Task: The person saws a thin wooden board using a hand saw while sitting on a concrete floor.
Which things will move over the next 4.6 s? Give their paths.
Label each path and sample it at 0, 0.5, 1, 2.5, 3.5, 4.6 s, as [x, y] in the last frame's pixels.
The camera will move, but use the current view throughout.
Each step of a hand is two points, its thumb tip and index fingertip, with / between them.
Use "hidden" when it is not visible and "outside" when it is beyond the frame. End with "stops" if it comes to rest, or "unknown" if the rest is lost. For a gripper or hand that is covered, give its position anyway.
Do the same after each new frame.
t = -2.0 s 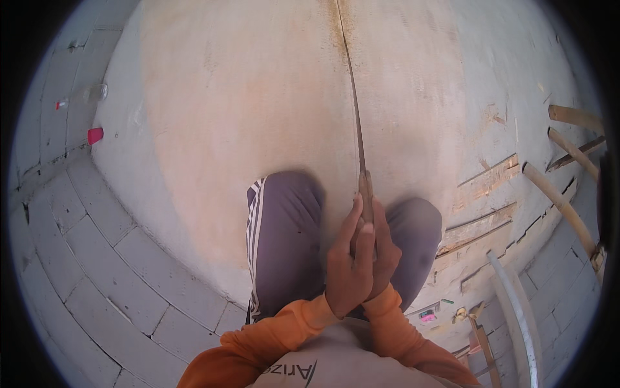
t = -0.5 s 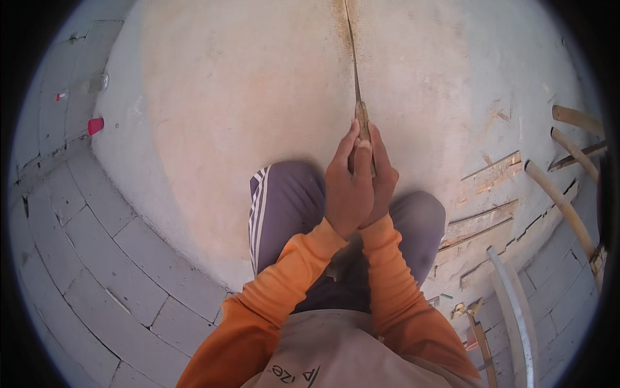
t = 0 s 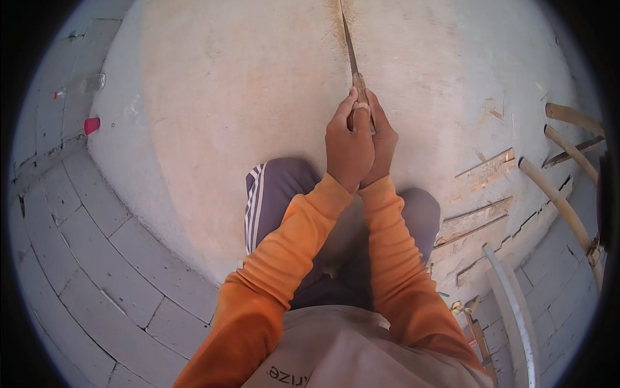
hand saw with wooden handle: [355, 68] [357, 77] [361, 114] [357, 126] [353, 73] [360, 170]
left hand: [364, 129]/[356, 114] [364, 139]/[357, 121] [366, 162]/[358, 140] [362, 178]/[353, 157] [362, 137]/[353, 122] [364, 202]/[351, 178]
right hand: [355, 146]/[369, 120] [352, 149]/[371, 119] [354, 169]/[376, 138] [348, 184]/[374, 152] [347, 150]/[370, 119] [352, 200]/[379, 172]

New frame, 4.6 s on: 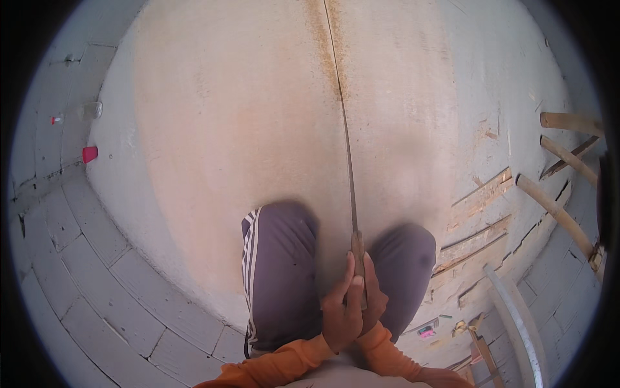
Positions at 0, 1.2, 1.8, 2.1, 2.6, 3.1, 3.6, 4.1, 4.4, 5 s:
hand saw with wooden handle: [355, 215] [354, 158] [354, 217] [355, 176] [355, 208] [353, 230] [353, 213] [348, 171] [353, 227] [348, 163]
left hand: [359, 248]/[346, 222] [358, 222]/[349, 198] [356, 255]/[347, 229] [358, 236]/[349, 213] [360, 252]/[351, 228] [358, 266]/[347, 237] [355, 253]/[347, 228] [353, 233]/[344, 213] [356, 264]/[347, 238] [354, 225]/[347, 203]
right hand: [347, 245]/[373, 217] [351, 226]/[370, 196] [348, 254]/[370, 226] [347, 240]/[370, 209] [351, 249]/[373, 221] [347, 259]/[373, 233] [347, 254]/[370, 228] [342, 239]/[364, 208] [346, 256]/[371, 230] [344, 233]/[365, 203]

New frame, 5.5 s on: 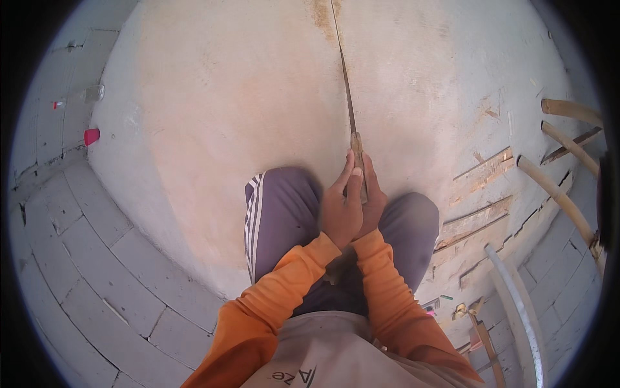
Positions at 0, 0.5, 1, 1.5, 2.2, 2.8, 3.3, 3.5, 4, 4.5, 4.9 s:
hand saw with wooden handle: [353, 125] [351, 112] [351, 116] [350, 116] [351, 117] [350, 113] [352, 142] [353, 152] [352, 120] [350, 107] [349, 105]
left hand: [354, 192]/[348, 171] [346, 153]/[335, 124] [340, 165]/[336, 124] [285, 130]/[264, 119] [244, 137]/[223, 143] stops
right hand: [351, 192]/[367, 165] [351, 157]/[363, 139] [348, 156]/[360, 138] [348, 154]/[362, 137] [357, 165]/[366, 151] [356, 172]/[365, 158] [359, 187]/[368, 172] [362, 192]/[370, 178] [361, 177]/[371, 163] [360, 166]/[368, 153] [360, 158]/[369, 145]

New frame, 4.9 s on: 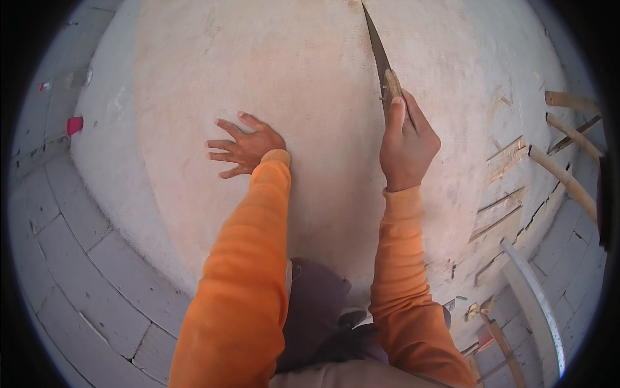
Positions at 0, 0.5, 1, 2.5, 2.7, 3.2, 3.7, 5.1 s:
hand saw with wooden handle: [384, 68] [385, 72] [388, 94] [394, 177] [385, 68] [394, 143] [392, 174] [395, 180]
right hand: [398, 130]/[405, 117] [398, 132]/[406, 118] [400, 150]/[406, 136] [401, 220]/[408, 202] [398, 122]/[402, 111] [401, 197]/[408, 181] [399, 218]/[407, 201] [400, 215]/[409, 198]

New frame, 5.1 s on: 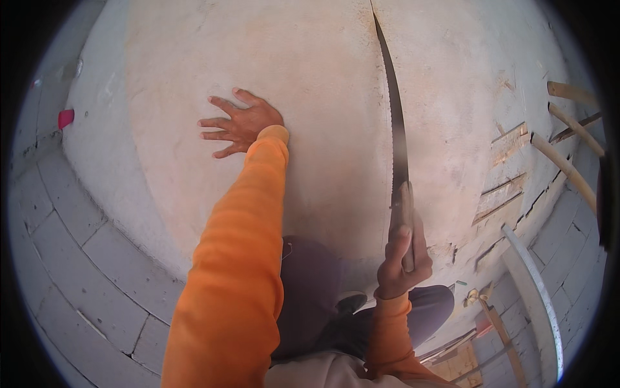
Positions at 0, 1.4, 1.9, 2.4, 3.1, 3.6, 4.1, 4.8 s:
hand saw with wooden handle: [400, 157] [398, 106] [394, 75] [393, 68] [401, 174] [401, 147] [395, 113] [399, 135]
right hand: [406, 194]/[415, 177] [412, 165]/[418, 150] [409, 141]/[415, 128] [412, 126]/[417, 111] [404, 216]/[414, 199] [409, 188]/[417, 172] [405, 172]/[414, 156] [407, 177]/[413, 161]

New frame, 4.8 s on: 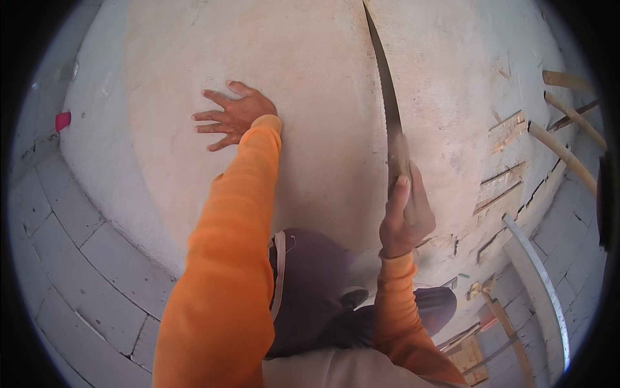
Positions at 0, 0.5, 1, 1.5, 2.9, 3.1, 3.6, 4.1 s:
hand saw with wooden handle: [393, 120] [395, 161] [395, 170] [394, 142] [392, 105] [390, 103] [393, 137] [398, 168]
right hand: [403, 162]/[409, 146] [403, 201]/[411, 183] [399, 214]/[407, 200] [399, 187]/[409, 170] [405, 165]/[413, 148] [402, 163]/[410, 147] [402, 183]/[411, 167] [402, 213]/[411, 199]

